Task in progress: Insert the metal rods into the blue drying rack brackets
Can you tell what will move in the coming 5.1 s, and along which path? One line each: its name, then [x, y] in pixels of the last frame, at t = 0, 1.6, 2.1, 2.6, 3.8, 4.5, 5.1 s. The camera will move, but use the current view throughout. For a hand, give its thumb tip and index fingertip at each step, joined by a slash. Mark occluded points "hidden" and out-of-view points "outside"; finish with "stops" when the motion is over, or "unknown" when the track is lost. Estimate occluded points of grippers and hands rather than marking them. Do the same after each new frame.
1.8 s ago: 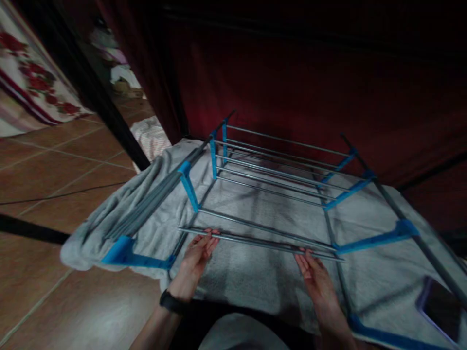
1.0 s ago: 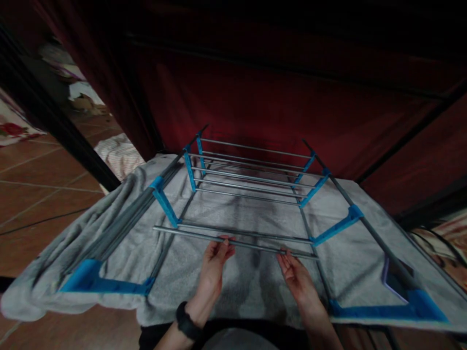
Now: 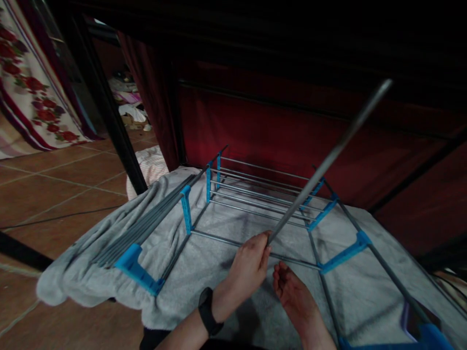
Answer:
silver metal rod: [303, 195] [264, 276] [265, 269] [261, 267] [257, 270] [252, 266] [246, 264]
left hand: [270, 249]/[277, 241] [196, 265]/[206, 260] [198, 256]/[196, 250] [193, 249]/[190, 252] [211, 255]/[206, 256] [206, 257]/[202, 257] [200, 254]/[201, 253]

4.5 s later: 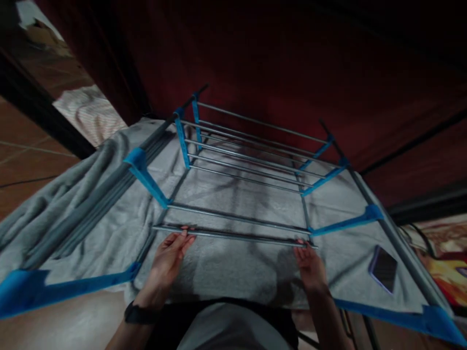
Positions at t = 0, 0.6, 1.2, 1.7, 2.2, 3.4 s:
silver metal rod: [241, 237] [234, 236] [233, 234] stops
left hand: [187, 233]/[182, 235] [180, 231]/[180, 231] [177, 224]/[180, 223] stops
right hand: [306, 246]/[306, 244] [306, 245]/[307, 246] [304, 245]/[305, 247] [306, 245]/[306, 248] [289, 286]/[288, 280] [316, 349]/[320, 336]

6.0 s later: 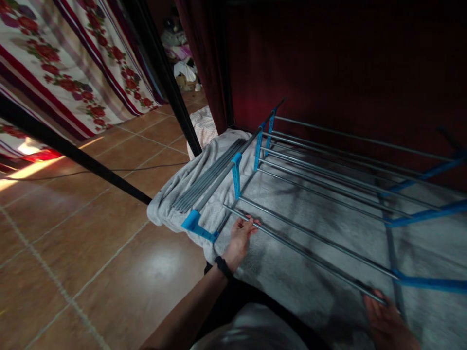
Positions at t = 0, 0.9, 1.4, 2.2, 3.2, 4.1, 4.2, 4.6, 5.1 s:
silver metal rod: [293, 247] [298, 248] [299, 247] [289, 246] [290, 249] [294, 249] [295, 250] [292, 241] [276, 225]
left hand: [254, 218]/[251, 220] [267, 229]/[260, 230] [267, 229]/[262, 232] [285, 246]/[279, 240] [295, 254]/[288, 250] [294, 248]/[290, 245] [297, 249]/[293, 246] [307, 250]/[303, 246] [318, 258]/[311, 251]

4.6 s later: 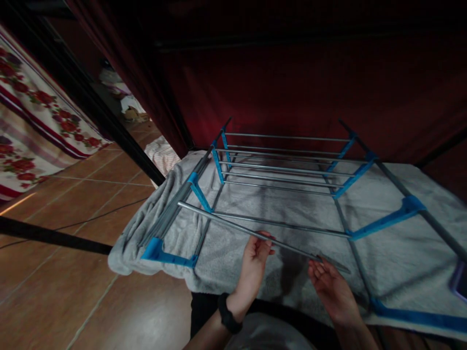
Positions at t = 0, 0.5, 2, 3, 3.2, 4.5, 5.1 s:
silver metal rod: [264, 238] [246, 229] [306, 216] [273, 249] stops
left hand: [271, 240]/[270, 238] [279, 243]/[276, 240] [256, 234]/[264, 227] [251, 254]/[265, 245] [245, 252]/[256, 245] [211, 234]/[201, 231] [214, 236]/[210, 235]
right hand: [321, 262]/[322, 261] [303, 260]/[306, 261] [305, 260]/[304, 256] [324, 253]/[322, 250] [328, 257]/[328, 257] unknown

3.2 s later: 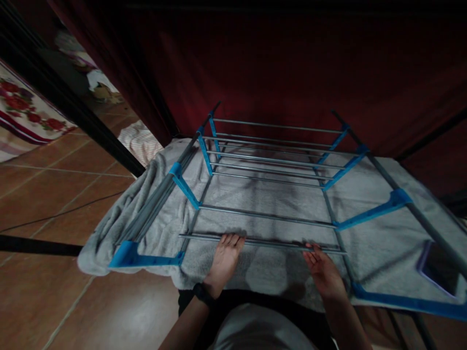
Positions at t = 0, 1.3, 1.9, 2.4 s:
left hand: [235, 247]/[245, 239] [198, 230]/[187, 227] [201, 232]/[197, 230] [206, 229]/[205, 231]

